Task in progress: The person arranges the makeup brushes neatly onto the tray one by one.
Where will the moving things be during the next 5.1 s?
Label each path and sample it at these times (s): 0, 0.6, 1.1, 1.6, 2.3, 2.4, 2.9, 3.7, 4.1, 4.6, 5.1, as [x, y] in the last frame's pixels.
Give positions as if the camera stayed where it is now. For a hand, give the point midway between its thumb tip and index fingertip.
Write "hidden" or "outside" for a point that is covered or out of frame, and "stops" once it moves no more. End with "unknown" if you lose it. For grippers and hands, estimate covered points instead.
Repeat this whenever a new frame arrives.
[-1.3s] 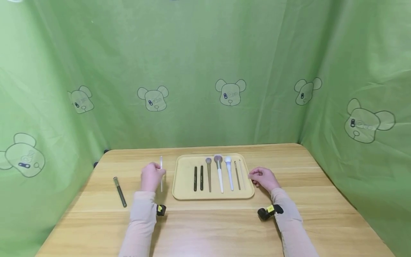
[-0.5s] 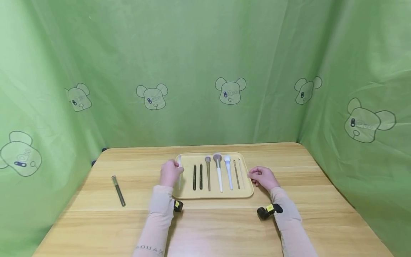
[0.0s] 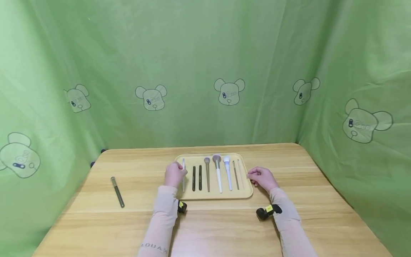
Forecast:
left hand: [195, 171] [199, 172] [200, 173] [200, 173] [199, 173] [199, 173] [199, 173] [195, 170] [189, 170] [174, 170] [156, 172]

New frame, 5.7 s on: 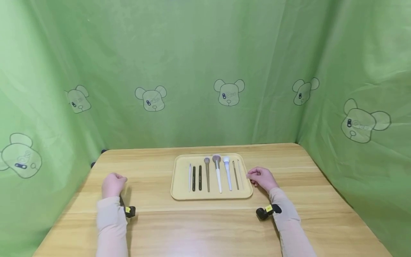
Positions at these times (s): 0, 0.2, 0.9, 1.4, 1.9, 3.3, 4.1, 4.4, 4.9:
thick black makeup brush: [121, 201] [121, 201] [118, 192] [118, 192] [121, 188] [152, 174] [173, 173] [178, 173] [181, 175]
left hand: [136, 179] [131, 185] [130, 193] [130, 192] [133, 187] [165, 171] [185, 170] [189, 170] [192, 171]

